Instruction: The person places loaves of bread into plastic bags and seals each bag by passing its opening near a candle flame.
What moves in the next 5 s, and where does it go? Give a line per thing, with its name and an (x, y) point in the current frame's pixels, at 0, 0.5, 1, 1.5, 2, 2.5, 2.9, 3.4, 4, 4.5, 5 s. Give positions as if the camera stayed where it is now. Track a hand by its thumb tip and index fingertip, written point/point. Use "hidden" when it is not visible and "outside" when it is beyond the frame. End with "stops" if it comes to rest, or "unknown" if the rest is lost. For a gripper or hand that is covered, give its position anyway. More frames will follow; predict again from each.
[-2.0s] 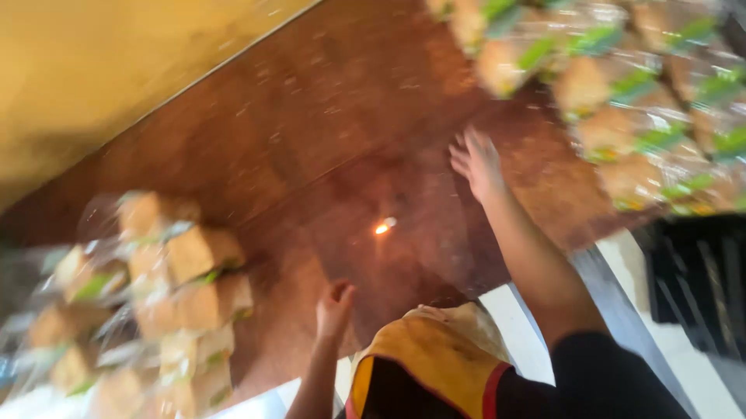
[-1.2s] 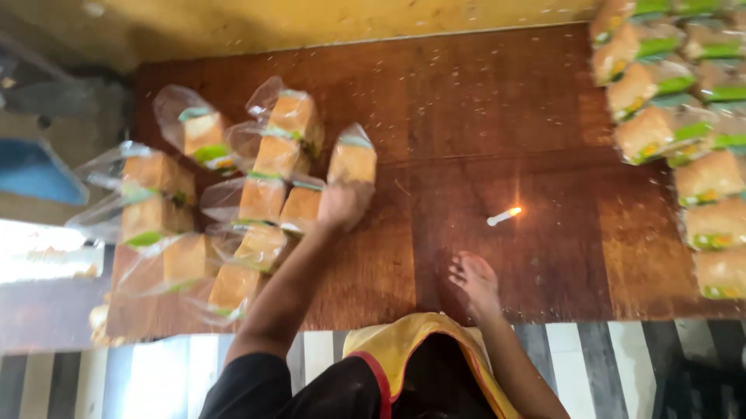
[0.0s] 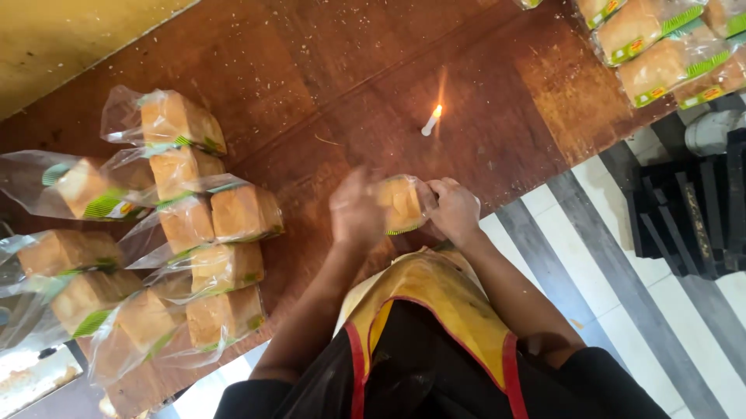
bagged bread loaf with green label: (400, 205) (395, 209) (395, 211) (403, 208) (394, 209) (393, 216) (390, 211) (389, 208) (389, 209) (396, 211) (419, 191)
left hand: (387, 208)/(376, 173) (349, 202)/(347, 206) (358, 196)/(346, 181) (386, 182)/(392, 176) (403, 243)/(418, 233) (359, 226)/(358, 213) (392, 242)/(403, 228) (388, 220)/(389, 217) (388, 230)/(384, 226) (386, 216)/(389, 211) (414, 155)/(417, 157)
right hand: (421, 188)/(427, 189) (436, 187)/(433, 182) (433, 187)/(431, 183) (440, 184)/(439, 178) (423, 198)/(414, 188) (397, 222)/(395, 192) (404, 233)/(394, 216) (408, 236)/(396, 226) (404, 225)/(397, 216) (408, 221)/(401, 219) (437, 147)/(431, 160)

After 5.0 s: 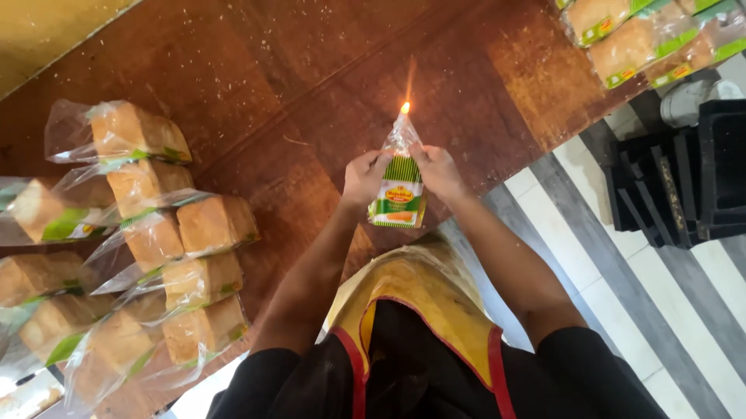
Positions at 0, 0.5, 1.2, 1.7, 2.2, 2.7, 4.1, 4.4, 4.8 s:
bagged bread loaf with green label: (399, 189) (392, 157) (385, 184) (370, 189) (378, 185) (486, 127) (506, 34) stops
bagged bread loaf with green label: (217, 225) (217, 225) (217, 225) (217, 225) (217, 225) (217, 225) (186, 275) (301, 252) (348, 245)
left hand: (389, 155)/(393, 157) (388, 127)/(387, 140) (388, 141)/(388, 153) (387, 183)/(376, 176) (380, 165)/(356, 149) (435, 170)/(441, 162) (237, 256)/(234, 262) (317, 239)/(317, 237) (351, 248)/(303, 218)
right hand: (412, 145)/(407, 158) (410, 118)/(404, 134) (409, 132)/(404, 146) (403, 175)/(411, 185) (404, 181)/(403, 191) (482, 146)/(462, 149) (402, 197)/(397, 191) (369, 219)/(364, 210) (365, 223)/(371, 188)

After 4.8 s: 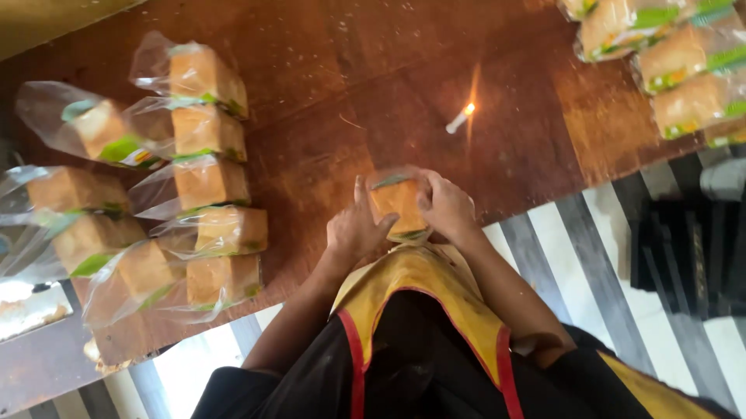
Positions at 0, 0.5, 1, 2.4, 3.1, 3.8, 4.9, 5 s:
bagged bread loaf with green label: (400, 207) (404, 208) (405, 210) (400, 197) (414, 217) (434, 169) stops
left hand: (395, 217)/(354, 178) (383, 208)/(392, 169) (391, 245)/(410, 225) (404, 238)/(410, 230) (408, 191)/(411, 179) (427, 125)/(423, 133) stops
right hand: (414, 195)/(428, 163) (438, 190)/(433, 184) (433, 191)/(428, 186) (408, 225)/(398, 218) (430, 182)/(426, 187) (455, 122)/(452, 134) (455, 125)/(457, 134) (453, 128)/(456, 137)

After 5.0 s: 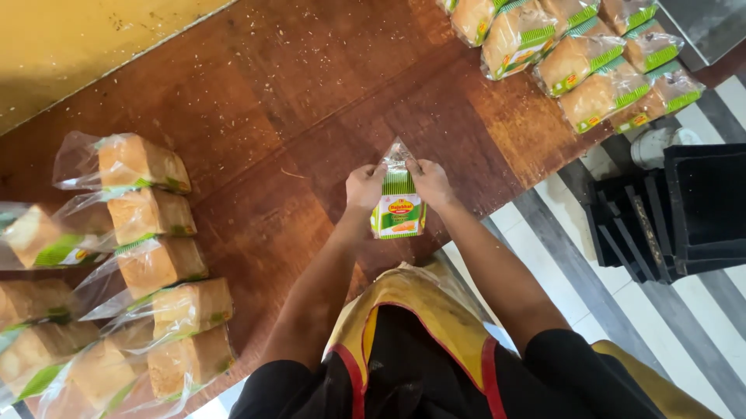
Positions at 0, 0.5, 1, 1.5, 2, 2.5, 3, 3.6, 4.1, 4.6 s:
bagged bread loaf with green label: (399, 203) (395, 225) (405, 232) (534, 159) (553, 85) stops
bagged bread loaf with green label: (150, 214) (150, 214) (150, 214) (150, 214) (150, 214) (142, 242) (199, 210) (376, 244) (370, 247) (360, 253)
left hand: (384, 166)/(381, 171) (393, 215)/(376, 207) (384, 209)/(377, 206) (463, 201)/(470, 197) (370, 248)/(369, 245) (163, 268)/(105, 265) (200, 243)/(206, 237) (370, 249)/(341, 226) (342, 248)/(344, 228) (379, 281)/(386, 266)
right hand: (407, 160)/(411, 167) (404, 218)/(411, 223) (416, 231)/(416, 237) (522, 177)/(503, 179) (531, 122)/(516, 115) (412, 210)/(409, 208) (388, 232)/(383, 229) (391, 240)/(397, 211) (411, 229)/(408, 222) (400, 231)/(395, 227)

